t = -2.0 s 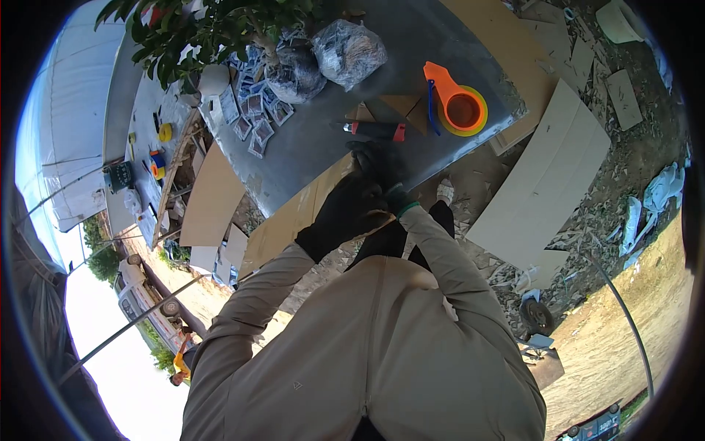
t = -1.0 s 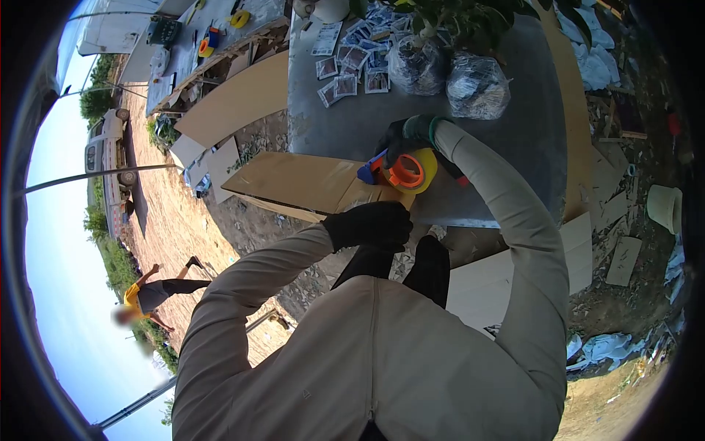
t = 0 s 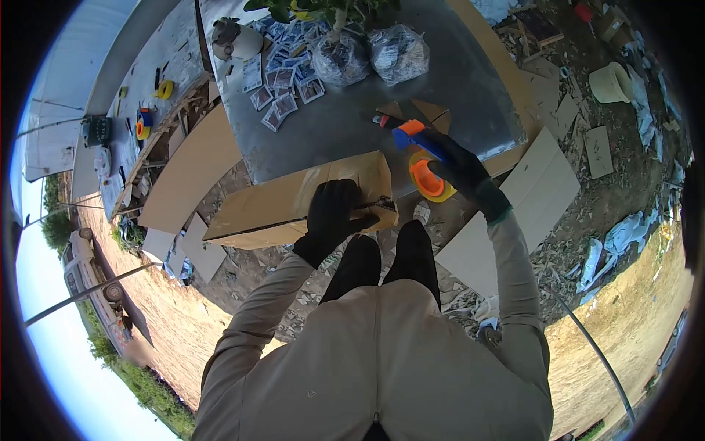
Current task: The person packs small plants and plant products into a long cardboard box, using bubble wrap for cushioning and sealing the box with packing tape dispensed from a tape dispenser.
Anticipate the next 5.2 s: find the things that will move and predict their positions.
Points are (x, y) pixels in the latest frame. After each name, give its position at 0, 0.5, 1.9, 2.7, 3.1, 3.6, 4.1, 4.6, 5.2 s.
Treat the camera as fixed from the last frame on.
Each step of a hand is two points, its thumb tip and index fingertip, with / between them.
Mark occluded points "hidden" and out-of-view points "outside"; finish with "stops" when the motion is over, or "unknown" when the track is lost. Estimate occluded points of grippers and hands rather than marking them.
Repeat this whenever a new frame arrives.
long cardboard box: (297, 201) (290, 203) (278, 185) (301, 169) (275, 163) (273, 171) (285, 145) (281, 172) (270, 177)
orange and blue tape dispenser: (424, 162) (402, 280) (406, 159) (417, 251) (363, 111) (360, 262) (385, 236) (451, 82) (430, 85)
thin wooden stick: hidden hidden hidden hidden hidden hidden hidden (280, 62) (249, 108)
left hand: (374, 219)/(358, 194) (377, 215)/(359, 166) (361, 211)/(372, 191) (366, 130)/(362, 126) (344, 204)/(361, 168) (341, 191)/(340, 154) (334, 80)/(316, 90) (341, 122)/(337, 118) (206, 190)/(203, 194)
right hand: (430, 170)/(426, 140) (413, 281)/(411, 254) (396, 154)/(380, 141) (425, 252)/(423, 223) (366, 110)/(357, 95) (380, 243)/(380, 214) (391, 236)/(382, 207) (439, 93)/(437, 81) (260, 61)/(263, 59)

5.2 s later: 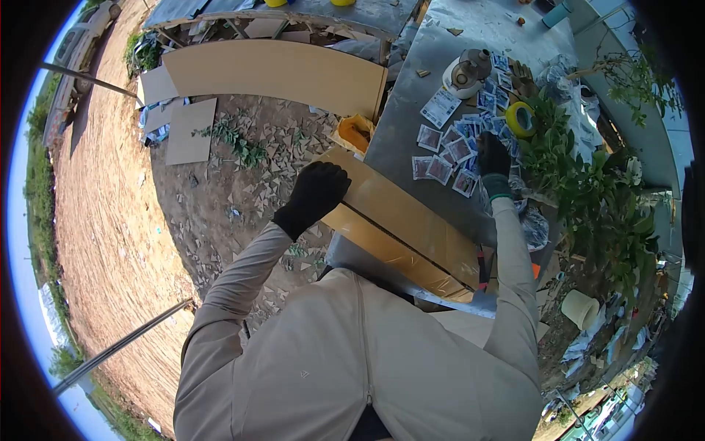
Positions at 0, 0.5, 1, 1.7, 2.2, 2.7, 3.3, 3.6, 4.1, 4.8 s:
long cardboard box: (397, 229) (376, 221) (390, 220) (399, 225) (397, 218) (390, 223) stops
thin wooden stick: (451, 176) (411, 194) (433, 166) (459, 131) (473, 134) stops
white shipping label: (441, 107) (441, 107) (441, 107) (441, 107) (442, 104) (392, 154) (440, 209) (457, 223) (473, 234) (467, 229)
left hand: (343, 185)/(337, 185) (340, 183)/(337, 182) (342, 183)/(339, 180) (344, 183)/(345, 179) (351, 175)/(351, 170) (385, 153)/(393, 160) (431, 233)/(436, 215) (438, 239)/(445, 224) (452, 245)/(456, 236) (454, 251)/(452, 245)
right hand: (483, 142)/(483, 140) (472, 140)/(451, 152) (299, 312)/(299, 298) (448, 123)/(450, 123) (434, 117)/(434, 117) (414, 188)/(413, 170) (445, 218)/(434, 217) (455, 235)/(447, 227) (461, 248)/(456, 238) (459, 251)/(458, 247)

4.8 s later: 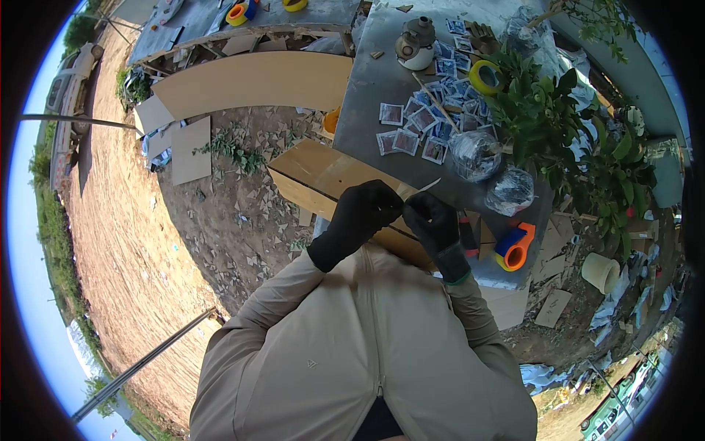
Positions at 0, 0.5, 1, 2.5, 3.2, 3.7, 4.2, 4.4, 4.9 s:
long cardboard box: (352, 196) (352, 196) (352, 196) (393, 209) (394, 204) (376, 202) (313, 173) (302, 162) (300, 166)
white shipping label: (421, 190) (405, 191) (421, 194) (422, 208) (422, 208) (412, 207) (383, 204) (366, 199) (349, 184)
label backing paper: hidden (441, 173) (497, 173) stops
left hand: (397, 210)/(395, 205) (379, 184)/(381, 182) (388, 196)/(394, 188) (398, 188)/(398, 184) (378, 142)/(378, 134) (283, 195)/(303, 187) (247, 189)/(262, 171) (296, 205)/(305, 192) (301, 199)/(316, 189)
right hand: (405, 210)/(406, 206) (443, 208)/(447, 203) (444, 195)/(448, 176) (477, 236)/(482, 226) (472, 219)/(476, 209) (456, 224)/(464, 214) (406, 219)/(403, 212) (385, 226)/(390, 212) (452, 243)/(455, 235)

